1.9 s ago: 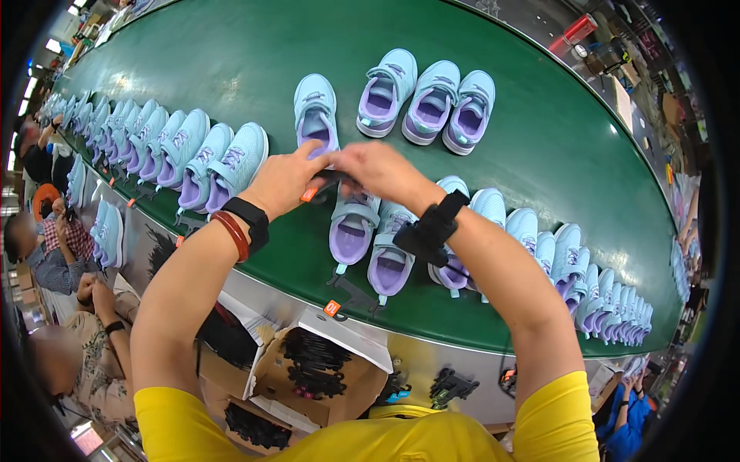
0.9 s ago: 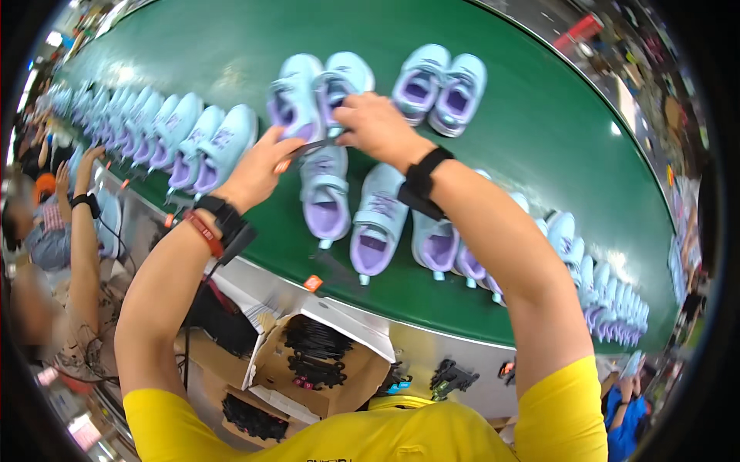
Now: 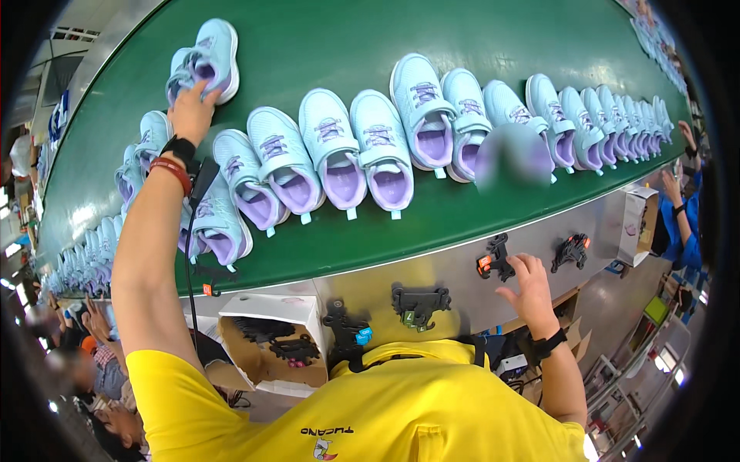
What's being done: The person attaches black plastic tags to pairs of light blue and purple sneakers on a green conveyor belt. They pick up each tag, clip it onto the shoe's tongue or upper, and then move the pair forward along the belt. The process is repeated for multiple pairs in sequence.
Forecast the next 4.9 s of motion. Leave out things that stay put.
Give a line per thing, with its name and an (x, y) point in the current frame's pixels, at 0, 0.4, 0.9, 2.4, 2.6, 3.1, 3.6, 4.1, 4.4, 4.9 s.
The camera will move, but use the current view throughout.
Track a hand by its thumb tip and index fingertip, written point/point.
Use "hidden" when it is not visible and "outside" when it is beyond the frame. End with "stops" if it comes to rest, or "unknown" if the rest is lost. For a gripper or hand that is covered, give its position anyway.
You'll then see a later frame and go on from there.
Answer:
light blue and purple sneaker: (131, 173) (131, 173) (129, 179) (120, 241) stops
light blue and purple sneaker: (154, 139) (154, 139) (159, 148) (136, 238) stops
light blue and purple sneaker: (183, 76) outside (349, 35) stops
light blue and purple sneaker: (215, 60) (431, 16) (412, 33) stops
light blue and purple sneaker: (249, 179) (249, 179) (249, 179) (239, 175) (235, 167) (235, 172) (236, 177) (211, 178) stops
light blue and purple sneaker: (286, 159) (286, 159) (286, 159) (286, 159) (286, 159) (270, 155) (270, 147) (246, 166) stops
light blue and purple sneaker: (333, 148) (333, 148) (333, 148) (333, 148) (333, 148) (333, 148) (333, 148) (333, 148) (333, 148) (301, 172)
black plastic hanger tag with orange label: (496, 258) (498, 253) (515, 238) (277, 252) (271, 245) (272, 228) (270, 230) (256, 237) (248, 240) (235, 246)
black plastic hanger tag with orange label: hidden hidden hidden (532, 231) (532, 231) (532, 231) (532, 231) (532, 231) (526, 229) (376, 234)
left hand: (222, 91)/(211, 78) (402, 44)/(389, 17) (175, 177)/(160, 168) (256, 228)/(258, 217) (250, 225)/(255, 201) (247, 239)/(257, 222) (251, 243)/(256, 230) (288, 224)/(301, 201) (309, 218)/(317, 204) (312, 218)/(314, 206)
right hand: (505, 290)/(514, 258) (503, 267)/(511, 249) (524, 246)/(528, 247) (280, 256)/(284, 263) (274, 246)/(285, 253) (306, 208)/(304, 197) (291, 208)/(290, 205) (531, 212)/(537, 203) (533, 245)/(544, 235) (390, 249)/(384, 235)

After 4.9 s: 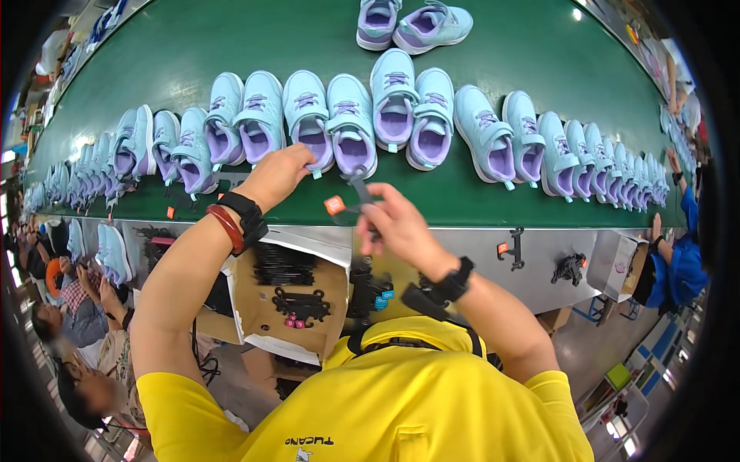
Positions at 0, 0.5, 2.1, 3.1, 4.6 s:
light blue and purple sneaker: (308, 119) hidden (287, 132) (291, 124) (264, 131)
light blue and purple sneaker: (351, 125) (351, 125) (334, 117) (337, 115) (303, 122)
light blue and purple sneaker: (393, 98) (393, 98) (393, 98) (393, 98) (363, 106)
black plastic hanger tag with orange label: (360, 202) (329, 198) (307, 190) (307, 201) hidden
black plastic hanger tag with orange label: (513, 248) (513, 248) (513, 248) (513, 248) (389, 186)
right hand: (370, 210)/(367, 199) (331, 201)/(329, 194) (339, 178)/(345, 174) (360, 186)/(359, 173) (386, 189)/(389, 201)

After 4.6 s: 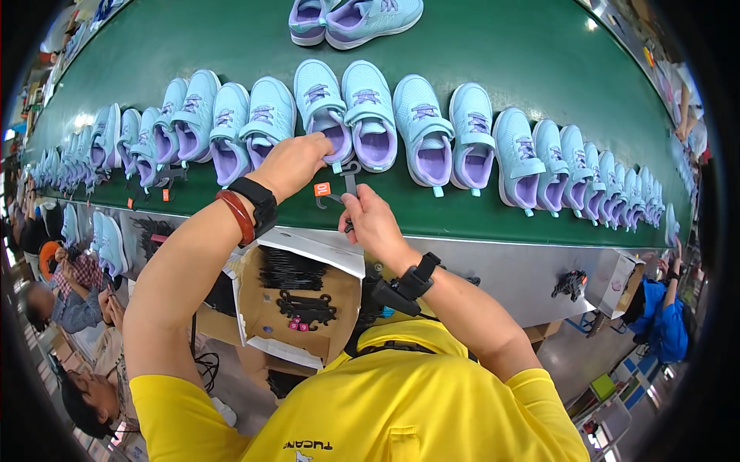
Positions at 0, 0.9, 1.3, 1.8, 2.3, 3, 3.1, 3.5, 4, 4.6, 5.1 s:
light blue and purple sneaker: (309, 20) (309, 20) (309, 20) (309, 20) (309, 20) outside outside outside (392, 9) stops
light blue and purple sneaker: (372, 20) (372, 20) (372, 20) (372, 20) (372, 20) (337, 15) (324, 13) outside (452, 21) stops
light blue and purple sneaker: (369, 113) (364, 108) (371, 103) (381, 103) (388, 98) (384, 110) stops
black plastic hanger tag with orange label: (345, 194) (339, 180) (342, 177) (348, 174) (346, 187) (320, 187) stops
bundle of black hanger tags with orange labels: (569, 284) (569, 284) (569, 284) (569, 284) (569, 284) (592, 279) (589, 276) (579, 279) (587, 277) (622, 292) (601, 302)
left hand: (320, 162)/(326, 153) (304, 187)/(326, 170) (307, 184)/(325, 172) (312, 181)/(324, 171) (314, 186)/(334, 172) (274, 44)/(282, 21) (269, 40)/(273, 22) (311, 23)/(303, 10) (581, 250)/(571, 224) (601, 289)/(598, 286) (581, 309)/(576, 292)
right hand: (344, 196)/(348, 207) (378, 176)/(382, 167) (377, 168)/(382, 169) (380, 166)/(386, 167) (379, 161)/(378, 161) (576, 282)/(584, 275) (577, 282)/(586, 276) (579, 281)/(592, 275) (578, 281)/(593, 265) (599, 291)/(611, 281) (595, 300)/(591, 297)

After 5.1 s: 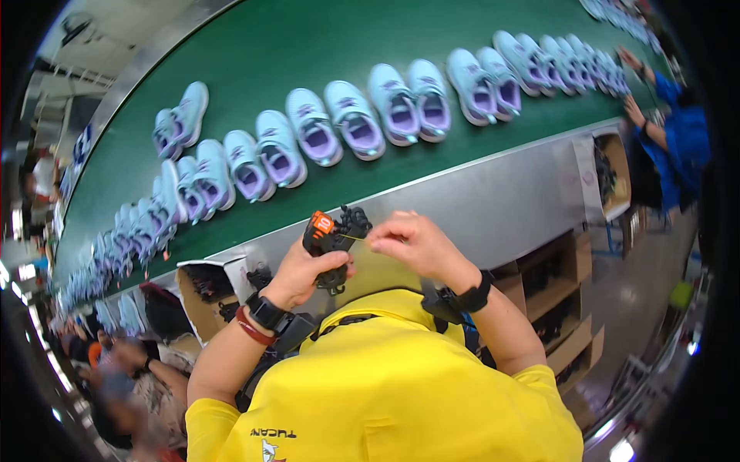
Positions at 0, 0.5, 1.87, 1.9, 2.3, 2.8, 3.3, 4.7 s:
light blue and purple sneaker: (214, 174) (214, 174) (214, 174) (214, 174) (214, 174) (214, 174) (207, 173) (184, 161)
bundle of black hanger tags with orange labels: (335, 240) (435, 256) (448, 206) (451, 206) (478, 200) stops
black plastic hanger tag with orange label: hidden hidden hidden hidden (285, 199) (209, 234) (214, 225) (190, 234)
left hand: (348, 259)/(346, 241) (422, 288)/(422, 253) (263, 219)/(261, 205) (238, 217)/(237, 206) (196, 222)/(200, 209) (199, 218)/(200, 210) (201, 231)/(209, 212) (181, 156)/(177, 139)
right hand: (374, 240)/(373, 239) (443, 252)/(438, 255) (461, 200)/(464, 189) (466, 200)/(469, 191) (285, 187)/(291, 196) (202, 230)/(207, 232) (214, 204)/(214, 203) (362, 181)/(353, 170)

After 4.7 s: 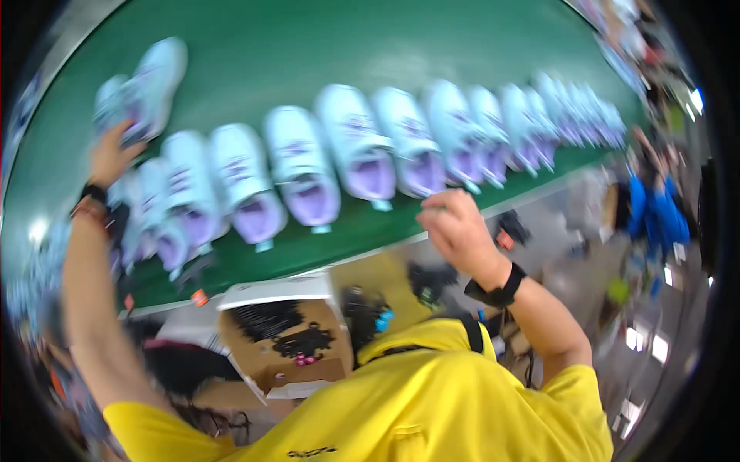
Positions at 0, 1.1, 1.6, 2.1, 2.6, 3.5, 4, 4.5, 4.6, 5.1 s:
light blue and purple sneaker: (112, 106) (262, 37) stops
light blue and purple sneaker: (155, 88) (375, 36) stops
light blue and purple sneaker: (246, 182) (228, 182) (222, 183) (216, 189) (209, 187) (190, 198) (178, 192) (157, 203) stops
light blue and purple sneaker: (302, 165) (302, 165) (302, 165) (302, 165) (302, 165) (225, 170) (205, 187) stops
light blue and purple sneaker: (356, 142) (356, 142) (356, 142) (356, 142) (356, 142) (356, 142) (287, 153) (273, 154) (267, 155) (264, 158)
light blue and purple sneaker: (408, 141) (408, 141) (408, 141) (408, 141) (408, 141) (408, 141) (341, 118) (314, 151) stops
bundle of black hanger tags with orange labels: (510, 230) (505, 233) (507, 243) (513, 263) (513, 263) hidden hidden (538, 235) (534, 233) (541, 244)
black plastic hanger tag with orange label: hidden (492, 238) (479, 226) (281, 272) (241, 275) (237, 244) (184, 267) stops
left hand: (133, 148)/(127, 123) (228, 242)/(236, 215) (232, 239)/(234, 226) (233, 244)/(232, 231) (228, 235)/(231, 222) (214, 263)/(227, 246) (191, 270)/(209, 240) (277, 214)/(289, 199) (278, 216)/(288, 201) (278, 220)/(282, 204)
right hand: (432, 228)/(428, 217) (512, 243)/(523, 218) (483, 232)/(485, 212) (272, 270)/(279, 278) (240, 270)/(259, 283) (264, 240)/(263, 221) (331, 209)/(321, 195) (523, 242)/(533, 223) (520, 241)/(530, 220) (494, 228)/(490, 224)

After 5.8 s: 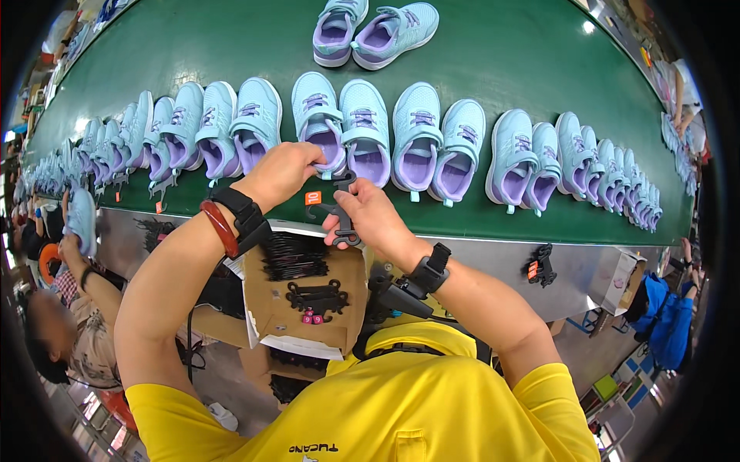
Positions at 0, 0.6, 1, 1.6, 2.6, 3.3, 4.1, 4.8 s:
light blue and purple sneaker: (318, 121) (314, 120) (308, 125) (310, 105) (279, 109) stops
light blue and purple sneaker: (365, 129) (362, 127) (364, 115) (358, 114) (333, 115) stops
light blue and purple sneaker: (416, 135) (416, 135) (416, 135) (416, 135) (455, 128) (435, 126) (440, 121) (415, 125)
light blue and purple sneaker: (458, 149) (458, 149) (458, 149) (458, 149) (458, 149) (458, 149) (458, 149) (457, 116)
black plastic hanger tag with orange label: (338, 208) (330, 190) (324, 190) (347, 186) stops
black plastic hanger tag with orange label: hidden hidden hidden hidden (543, 249) (431, 213) (428, 203) (426, 183)
left hand: (312, 171)/(321, 159) (297, 192)/(329, 175) (289, 195)/(309, 182) (287, 196)/(322, 173) (409, 190)/(433, 168) (409, 174)/(415, 166) (410, 186)/(438, 174) (393, 188)/(410, 179)
right hand: (337, 191)/(341, 197) (370, 179)/(365, 171) (365, 187)/(366, 177) (391, 171)/(388, 157) (547, 260)/(549, 258) (438, 219)/(432, 215) (458, 196)/(443, 193) (452, 185)/(457, 176)

